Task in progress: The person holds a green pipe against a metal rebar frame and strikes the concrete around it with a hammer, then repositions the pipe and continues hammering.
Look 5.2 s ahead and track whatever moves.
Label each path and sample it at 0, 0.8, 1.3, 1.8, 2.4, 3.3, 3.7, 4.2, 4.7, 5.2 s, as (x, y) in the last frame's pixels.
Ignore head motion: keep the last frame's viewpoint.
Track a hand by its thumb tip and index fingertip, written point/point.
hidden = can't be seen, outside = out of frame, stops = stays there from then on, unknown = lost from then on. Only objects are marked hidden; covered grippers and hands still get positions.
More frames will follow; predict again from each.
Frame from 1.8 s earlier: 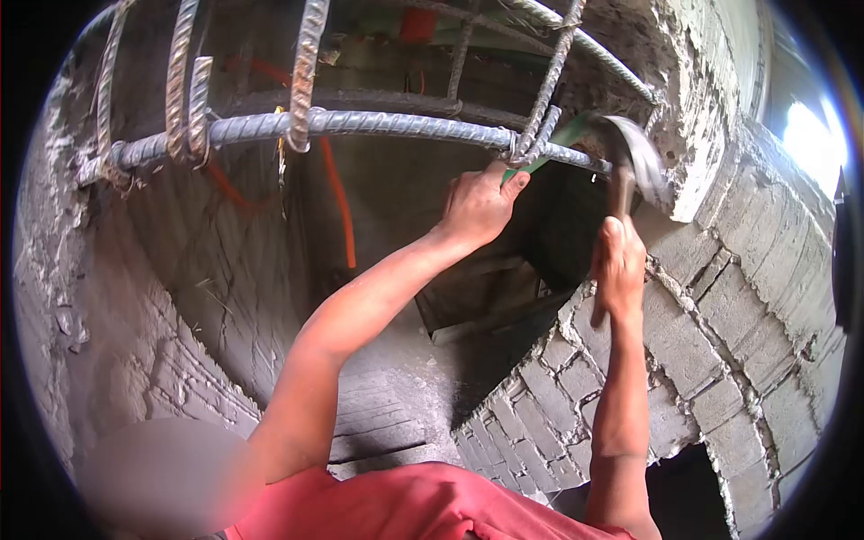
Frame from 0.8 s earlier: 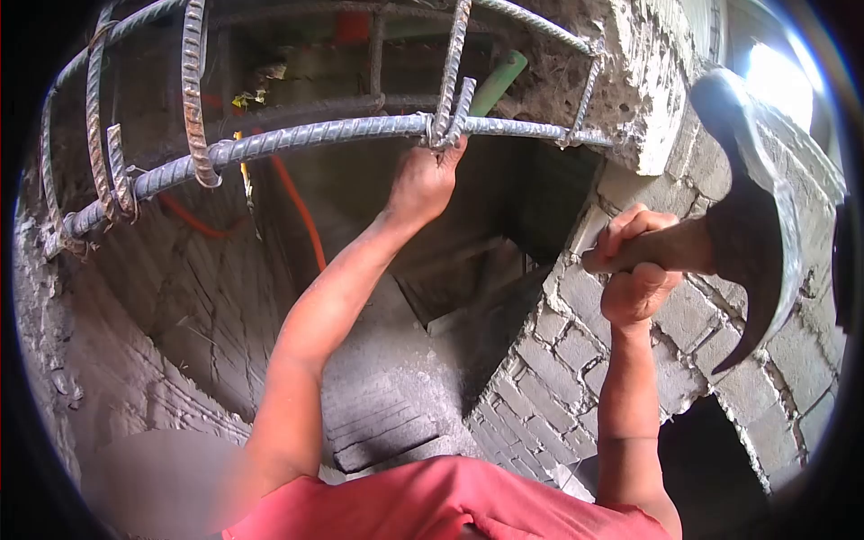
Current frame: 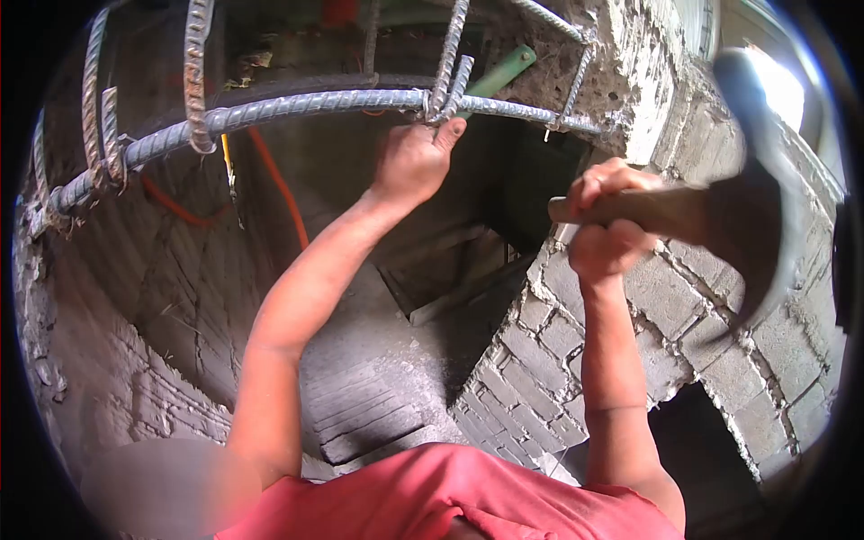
claw hammer with wooden handle: (695, 215) (626, 126) (664, 239) (608, 134) (570, 119) (603, 151) (592, 132) (571, 121) (589, 132) (591, 333)
green pipe with nail tip: (483, 88) (483, 83) (480, 87) (483, 88) (485, 88) (483, 91) (488, 89) (486, 87) (488, 90) (464, 107)
left hand: (461, 118)/(444, 125) (459, 122)/(446, 130) (464, 123)/(452, 149) (460, 122)/(453, 129) (458, 116)/(449, 131) (465, 122)/(454, 145) (465, 121)/(455, 132) (459, 123)/(451, 128) (462, 123)/(449, 141) (423, 136)/(407, 158)
right hand: (638, 234)/(602, 177) (606, 170)/(586, 175) (625, 275)/(611, 229) (589, 174)/(592, 169) (573, 140)/(582, 148) (578, 167)/(581, 138) (584, 157)/(587, 158) (567, 138)/(580, 152) (577, 148)/(579, 157) (572, 350)/(546, 320)

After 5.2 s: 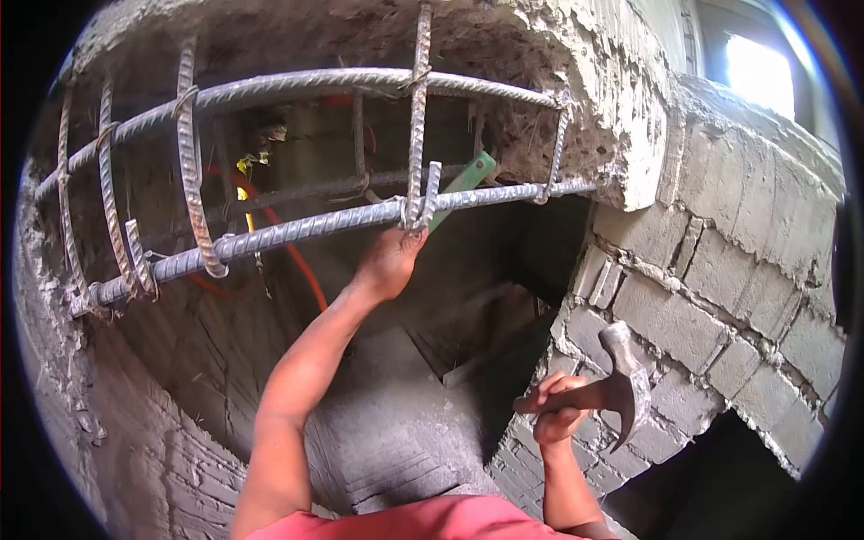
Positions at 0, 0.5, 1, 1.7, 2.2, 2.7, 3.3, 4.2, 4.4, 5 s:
claw hammer with wooden handle: (594, 396) (603, 399) (613, 320) (550, 206) (635, 211) (641, 334) (563, 251) (659, 376) (644, 348) (602, 300)
green pipe with nail tip: (456, 190) (481, 225) (477, 177) (469, 172) (470, 178) (475, 190) (474, 195) (470, 176) (477, 186) (460, 163)
left hand: (420, 226)/(409, 245) (477, 253)/(458, 259) (442, 229)/(440, 255) (413, 217)/(417, 212) (429, 209)/(422, 216) (437, 213)/(427, 205) (439, 230)/(423, 224) (438, 221)/(434, 238) (448, 223)/(445, 222) (426, 208)/(428, 229)
right hand: (573, 415)/(552, 387) (564, 419)/(541, 367) (585, 353)/(550, 314) (551, 224)/(562, 210) (617, 265)/(612, 227) (596, 335)/(578, 304) (542, 268)/(545, 269) (624, 392)/(621, 330) (601, 370)/(602, 319) (573, 323)/(558, 308)

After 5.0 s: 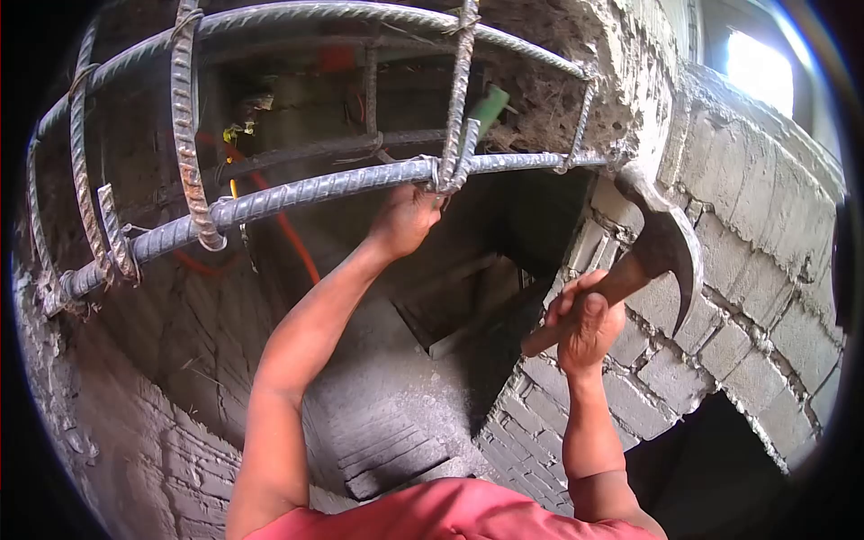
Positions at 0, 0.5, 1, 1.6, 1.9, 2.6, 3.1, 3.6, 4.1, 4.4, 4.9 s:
claw hammer with wooden handle: (628, 275) (663, 269) (700, 330) (582, 190) (754, 325) (595, 191) (586, 182) (613, 169) (628, 238) (598, 354) (574, 345)
green pipe with nail tip: (478, 127) (490, 136) (494, 133) (495, 131) (496, 128) (494, 127) (489, 131) (487, 142) (471, 132) (476, 177) (464, 143)
left hand: (441, 172)/(439, 196) (462, 171)/(455, 166) (451, 167)/(451, 151) (448, 168)/(452, 162) (446, 162)/(437, 164) (446, 156)/(442, 142) (440, 168)/(431, 160) (450, 180)/(434, 177) (442, 167)/(445, 209) (438, 197)/(421, 213) (431, 200)/(421, 208)
right hand: (601, 298)/(580, 282) (619, 302)/(600, 246) (665, 335)/(629, 268) (573, 197)/(580, 206) (776, 402)/(764, 287) (584, 199)/(592, 213) (576, 192)/(584, 205) (591, 193)/(590, 206) (619, 273)/(594, 260) (578, 375)/(560, 345) (560, 358)/(537, 335)

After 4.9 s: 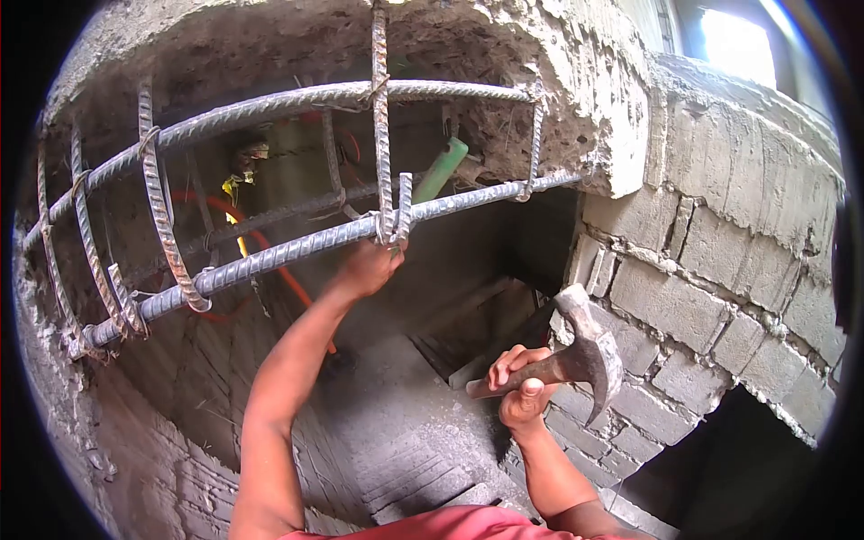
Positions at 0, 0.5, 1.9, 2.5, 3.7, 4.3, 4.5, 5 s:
claw hammer with wooden handle: (551, 370) (574, 279) (611, 315) (558, 419) (572, 373) (561, 361) (556, 345) (584, 357)
green pipe with nail tip: (431, 184) (442, 183) (435, 172) (510, 315) (483, 229) (495, 227) (499, 225) (490, 221)
left hand: (403, 244)/(399, 251) (402, 229)/(393, 235) (407, 225)/(396, 245) (499, 343)/(482, 321) (482, 252)/(458, 247) (490, 252)/(469, 251) (498, 252)/(479, 250) (501, 245)/(479, 244)
right hand: (534, 384)/(516, 362) (552, 329)/(553, 299) (590, 342)/(570, 310) (556, 428)/(539, 415) (568, 384)/(545, 373) (564, 376)/(536, 355) (568, 360)/(532, 339) (585, 368)/(560, 336)

